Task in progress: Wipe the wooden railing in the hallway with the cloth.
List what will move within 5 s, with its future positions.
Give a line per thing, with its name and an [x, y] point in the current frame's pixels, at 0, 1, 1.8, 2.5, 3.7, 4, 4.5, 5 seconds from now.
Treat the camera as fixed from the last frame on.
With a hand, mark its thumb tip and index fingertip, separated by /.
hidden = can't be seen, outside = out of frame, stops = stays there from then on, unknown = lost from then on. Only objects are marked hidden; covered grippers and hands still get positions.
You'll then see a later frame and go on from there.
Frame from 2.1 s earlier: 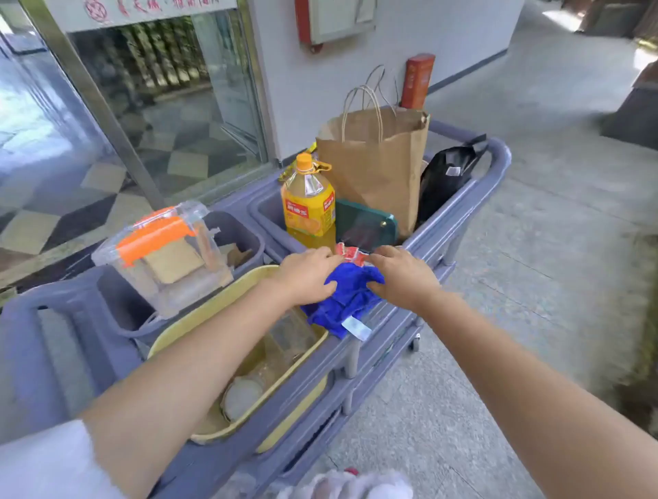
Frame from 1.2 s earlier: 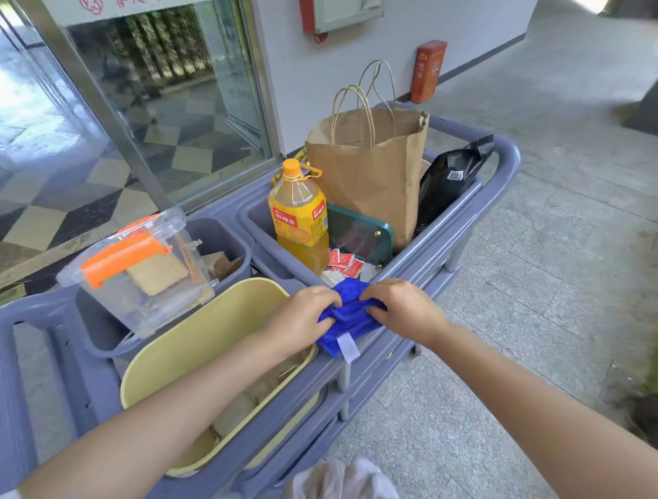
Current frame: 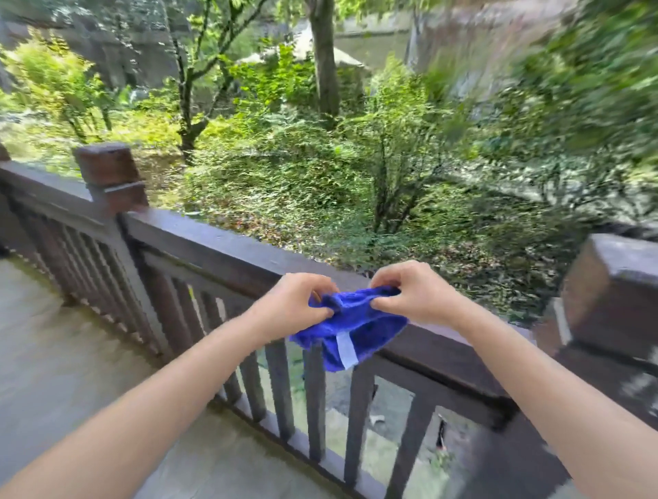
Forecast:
blue cloth: [352, 324] [471, 328] [460, 333] [417, 315] [283, 265] [283, 270] [198, 231] [206, 238]
left hand: [327, 311]/[337, 300] [454, 309]/[474, 313] [478, 313]/[484, 295] [442, 310]/[450, 296] [308, 271]/[319, 256] [301, 288]/[309, 263] [211, 233]/[217, 230] [216, 243]/[231, 236]
right hand: [377, 304]/[371, 301] [503, 332]/[508, 340] [487, 312]/[502, 299] [448, 309]/[463, 292] [317, 273]/[331, 261] [316, 275]/[331, 270] [255, 254]/[270, 243] [228, 246]/[242, 232]

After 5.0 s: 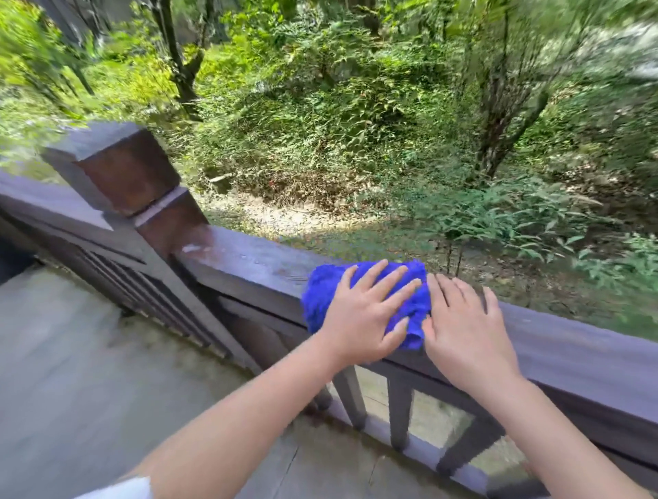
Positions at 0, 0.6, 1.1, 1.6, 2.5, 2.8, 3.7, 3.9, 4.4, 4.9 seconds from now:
blue cloth: [366, 301] [272, 270] [239, 262] [211, 252] [238, 270] [220, 282] [23, 289] [20, 253] [102, 212] [128, 217]
left hand: [403, 319]/[412, 285] [292, 286]/[305, 260] [268, 261]/[285, 244] [228, 248]/[232, 230] [215, 295]/[226, 267] [203, 296]/[212, 274] [7, 277]/[27, 265] [5, 240]/[25, 228] [83, 210]/[104, 204] [119, 211]/[136, 197]
right hand: [423, 315]/[431, 274] [338, 291]/[359, 273] [280, 260]/[308, 241] [251, 258]/[289, 236] [257, 298]/[245, 271] [245, 285]/[233, 271] [26, 285]/[27, 284] [16, 248]/[24, 246] [103, 212]/[116, 217] [132, 210]/[152, 197]

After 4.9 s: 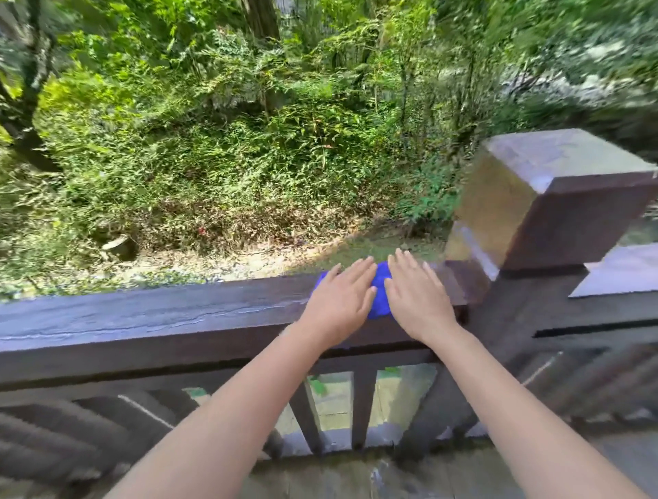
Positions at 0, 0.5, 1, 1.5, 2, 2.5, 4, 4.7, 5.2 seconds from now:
blue cloth: [368, 291] [367, 290] [386, 289] [336, 320] [417, 329] [389, 316] [412, 322] [346, 314] [265, 319]
left hand: [370, 284]/[373, 257] [381, 285]/[392, 260] [354, 263]/[376, 243] [395, 295]/[431, 282] [411, 296]/[446, 285] [412, 307]/[447, 289] [394, 299]/[407, 268] [358, 300]/[360, 257] [270, 304]/[272, 266]
right hand: [387, 277]/[392, 251] [395, 280]/[407, 254] [361, 297]/[366, 264] [345, 310]/[388, 312] [438, 324]/[469, 341] [415, 298]/[453, 301] [404, 292]/[418, 265] [371, 289]/[373, 257] [275, 291]/[282, 259]

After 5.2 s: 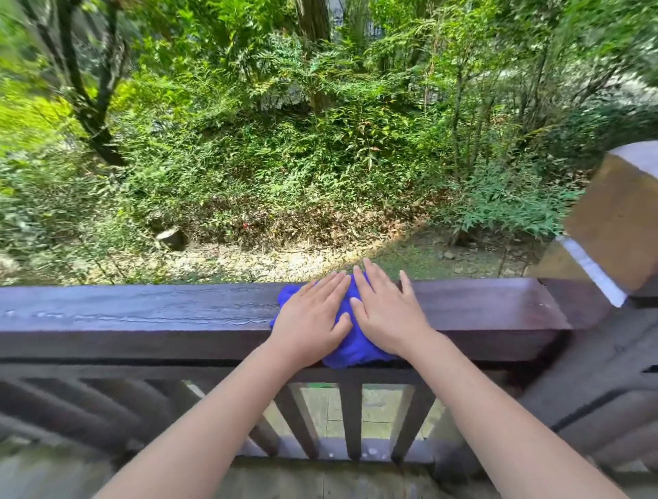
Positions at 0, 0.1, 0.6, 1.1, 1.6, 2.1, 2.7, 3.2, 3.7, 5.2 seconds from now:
blue cloth: [340, 323] [307, 325] [253, 324] [95, 326] [10, 328] outside outside outside outside outside
left hand: [347, 308]/[349, 269] [309, 310]/[311, 273] [302, 321]/[294, 279] [133, 320]/[143, 285] [53, 314]/[72, 282] [5, 319]/[28, 291] outside outside outside outside
right hand: [352, 295]/[357, 262] [315, 301]/[316, 267] [327, 299]/[335, 272] [188, 305]/[209, 274] [95, 306]/[117, 277] [53, 309]/[64, 280] outside outside outside outside

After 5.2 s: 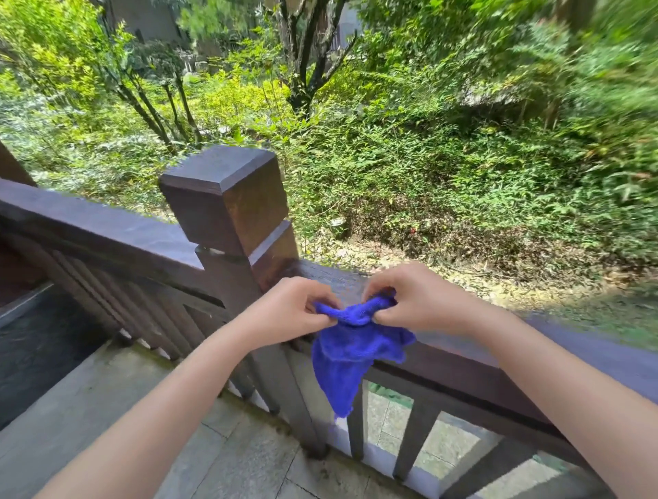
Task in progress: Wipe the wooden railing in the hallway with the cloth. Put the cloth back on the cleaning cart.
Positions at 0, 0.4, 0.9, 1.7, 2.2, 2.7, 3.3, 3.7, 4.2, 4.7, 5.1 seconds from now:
blue cloth: [354, 345] [524, 377] hidden hidden hidden hidden hidden hidden hidden hidden hidden
left hand: [333, 318]/[343, 316] [498, 330]/[514, 333] unknown
right hand: [381, 310]/[364, 309] [584, 354]/[556, 342] unknown

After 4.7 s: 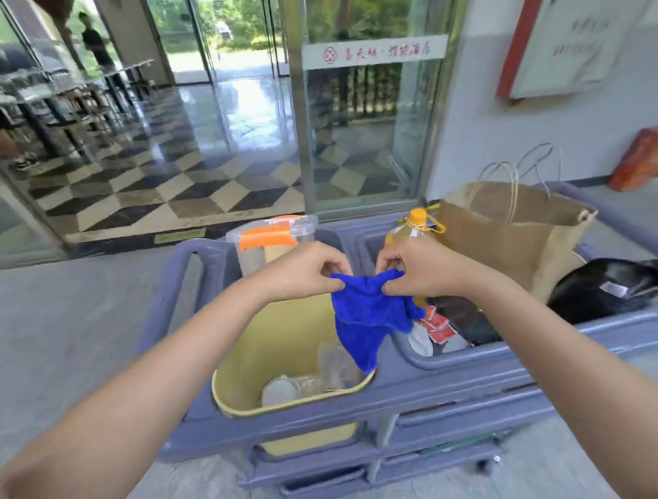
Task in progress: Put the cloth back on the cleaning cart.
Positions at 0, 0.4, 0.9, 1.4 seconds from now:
blue cloth: [369, 311] [413, 302] [404, 347] [402, 353]
left hand: [337, 284]/[347, 287] [390, 271]/[400, 274] [384, 337]/[389, 335] [387, 351]/[402, 332]
right hand: [391, 285]/[383, 282] [438, 280]/[433, 278] [425, 354]/[428, 344] [414, 360]/[424, 346]

